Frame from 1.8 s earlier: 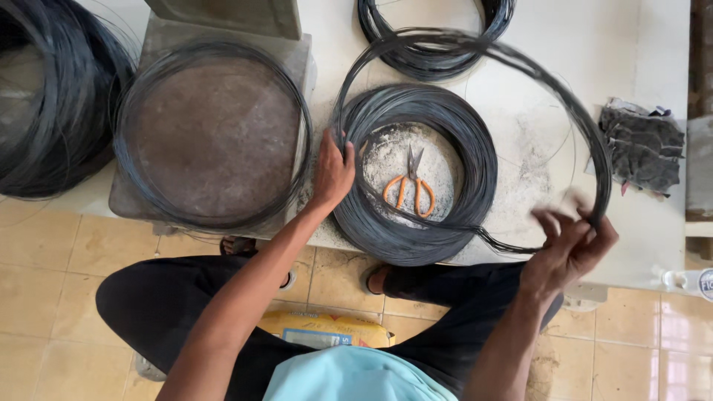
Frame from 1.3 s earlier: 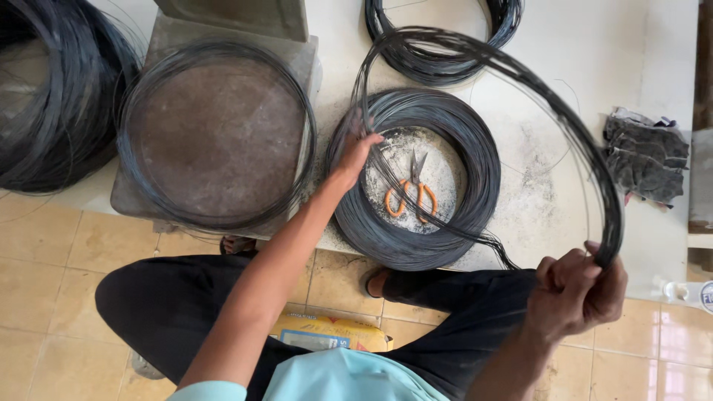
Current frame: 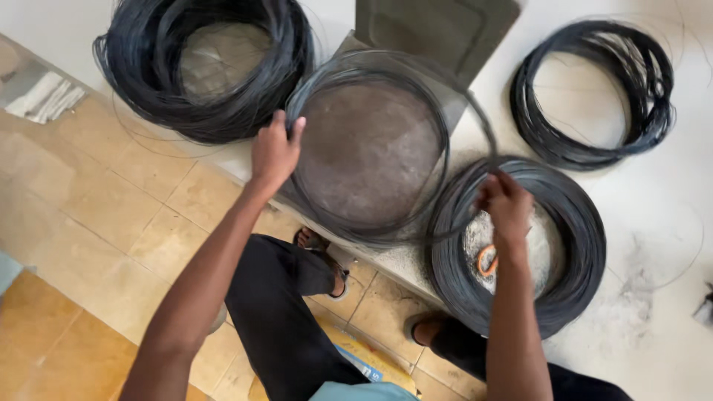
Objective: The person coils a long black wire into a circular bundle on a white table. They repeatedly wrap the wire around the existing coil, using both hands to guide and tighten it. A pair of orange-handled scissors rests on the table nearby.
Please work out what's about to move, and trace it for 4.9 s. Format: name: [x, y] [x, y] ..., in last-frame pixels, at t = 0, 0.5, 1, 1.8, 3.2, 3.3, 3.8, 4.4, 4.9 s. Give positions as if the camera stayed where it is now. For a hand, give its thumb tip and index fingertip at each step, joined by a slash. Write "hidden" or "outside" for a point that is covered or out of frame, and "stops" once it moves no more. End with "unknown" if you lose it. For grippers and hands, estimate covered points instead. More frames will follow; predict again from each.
thin black wire loop: [392, 147] [365, 152] [360, 144] stops
left hand: [303, 121]/[287, 125] [295, 127]/[273, 121] [294, 125]/[271, 101] [465, 279]/[479, 266] [521, 217]/[536, 205] [518, 202]/[537, 186] [505, 181]/[512, 174] [514, 308]/[513, 301] [510, 330]/[512, 307]
right hand: [490, 178]/[491, 170] [447, 172]/[459, 163] [452, 188]/[463, 185] [493, 264]/[510, 267] [599, 310]/[600, 315] [603, 310]/[603, 316] [603, 314]/[604, 314] [565, 324]/[560, 337] [548, 325]/[544, 331]

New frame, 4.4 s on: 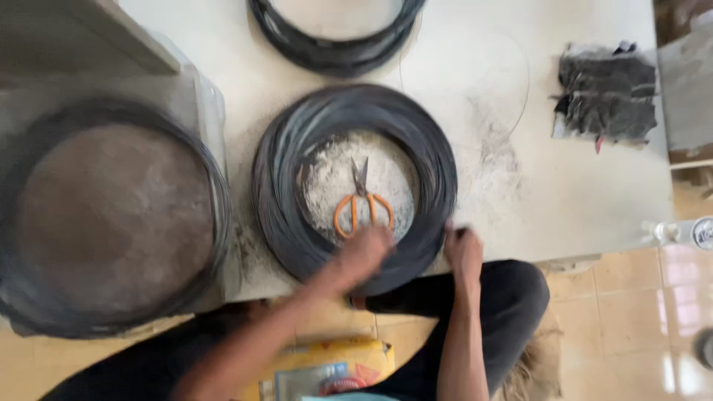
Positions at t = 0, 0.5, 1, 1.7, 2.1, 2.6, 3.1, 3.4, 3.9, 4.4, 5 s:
left hand: [393, 246]/[391, 238] [396, 272]/[388, 249] [389, 269]/[390, 256] [392, 268]/[378, 251] [379, 277]/[365, 261] [344, 281]/[346, 260] [338, 280]/[346, 259] [336, 270]/[343, 252] [341, 265]/[341, 245] [379, 275]/[368, 250] [371, 278]/[362, 253]
right hand: [446, 225]/[453, 235] [429, 240]/[432, 245] [418, 240]/[419, 254] [421, 250]/[420, 259] [408, 265]/[404, 274] [406, 264]/[402, 275] [407, 264]/[403, 273] [405, 261]/[400, 271] [399, 256]/[394, 267] [401, 261]/[393, 270] [392, 264]/[385, 274]

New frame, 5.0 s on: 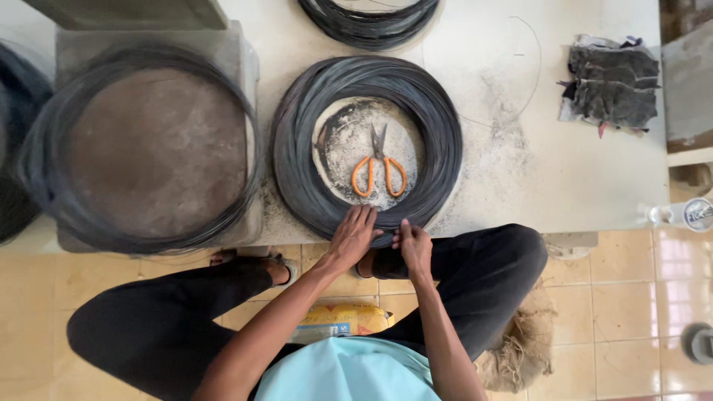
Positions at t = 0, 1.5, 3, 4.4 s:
left hand: [383, 233]/[376, 209] [325, 102]/[321, 89] [397, 238]/[394, 234] [339, 82]/[336, 81]
right hand: [402, 222]/[395, 232] [466, 161]/[468, 158] [447, 195]/[445, 198] [456, 181]/[469, 175]

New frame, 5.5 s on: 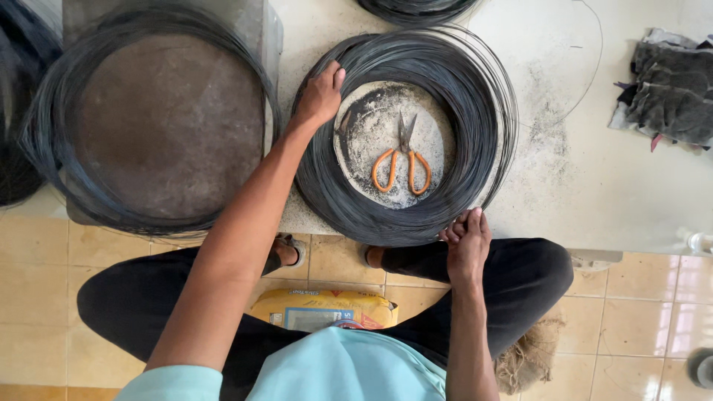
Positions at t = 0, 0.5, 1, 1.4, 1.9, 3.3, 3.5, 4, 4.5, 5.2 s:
thin black wire loop: [414, 131] [412, 138] [416, 136] [416, 135] [404, 138] [414, 143] [417, 149] [426, 157] [423, 159] [426, 154]
left hand: [343, 69]/[337, 79] [341, 82]/[350, 79] [346, 84]/[356, 76] [358, 81]/[359, 80] [314, 122]/[315, 105] [346, 184]/[343, 162] [342, 177]/[346, 154] [338, 176]/[344, 152] [338, 176]/[345, 153] [332, 166]/[347, 160]
right hand: [479, 207]/[462, 222] [480, 206]/[466, 219] [361, 178]/[365, 160] [314, 171]/[330, 152] [324, 164]/[325, 161] [330, 168]/[329, 164] [338, 171]/[336, 172] [349, 176]/[345, 178] [347, 181]/[344, 182] [353, 176]/[349, 182]

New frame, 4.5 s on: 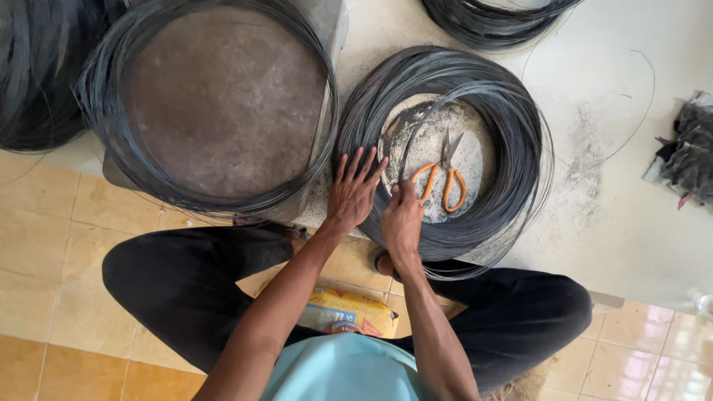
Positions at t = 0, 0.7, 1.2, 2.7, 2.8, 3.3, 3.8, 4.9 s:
thin black wire loop: [476, 180] [476, 175] [480, 171] [494, 185] [505, 184] [486, 175] [493, 172] [461, 160]
left hand: [377, 180]/[388, 159] [379, 171]/[392, 167] [414, 192]/[414, 188] [379, 191]/[384, 170] [374, 183]/[381, 174] [414, 170]/[418, 180] [417, 160]/[422, 173] [383, 153]/[392, 164]
right hand: [393, 188]/[389, 188] [398, 184]/[391, 188] [394, 214]/[389, 220] [408, 181]/[404, 202] [401, 186]/[400, 207] [435, 221]/[448, 207] [469, 239]/[404, 232] [438, 259]/[426, 276]

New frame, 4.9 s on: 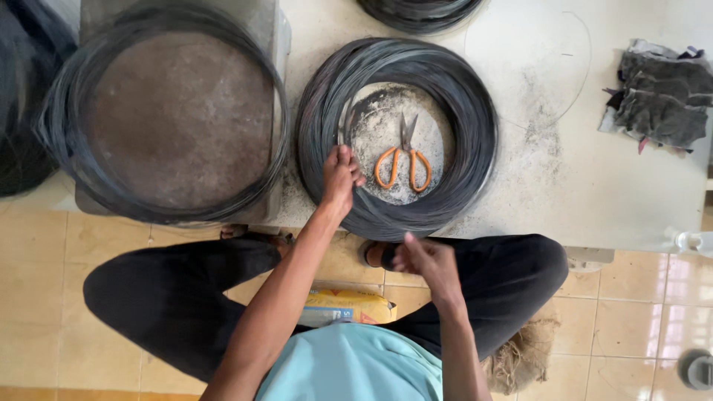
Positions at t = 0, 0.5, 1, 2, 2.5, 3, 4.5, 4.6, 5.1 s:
thin black wire loop: [414, 139] [424, 142] [427, 141] [424, 148] [423, 149] [422, 149] [438, 119] [436, 119] [436, 126]
left hand: [341, 145]/[351, 155] [346, 144]/[354, 153] [345, 143]/[354, 152] [343, 156]/[353, 160] [385, 185]/[385, 190] [357, 182]/[359, 172] [339, 164]/[339, 162] [340, 166]/[339, 164] [434, 96]/[448, 60]
right hand: [404, 235]/[396, 253] [366, 194]/[363, 177] [361, 218]/[376, 220] [367, 220]/[381, 230] [368, 218]/[377, 224] [370, 213]/[377, 218] [496, 181]/[497, 173] [502, 177]/[499, 169] [505, 183]/[498, 178]

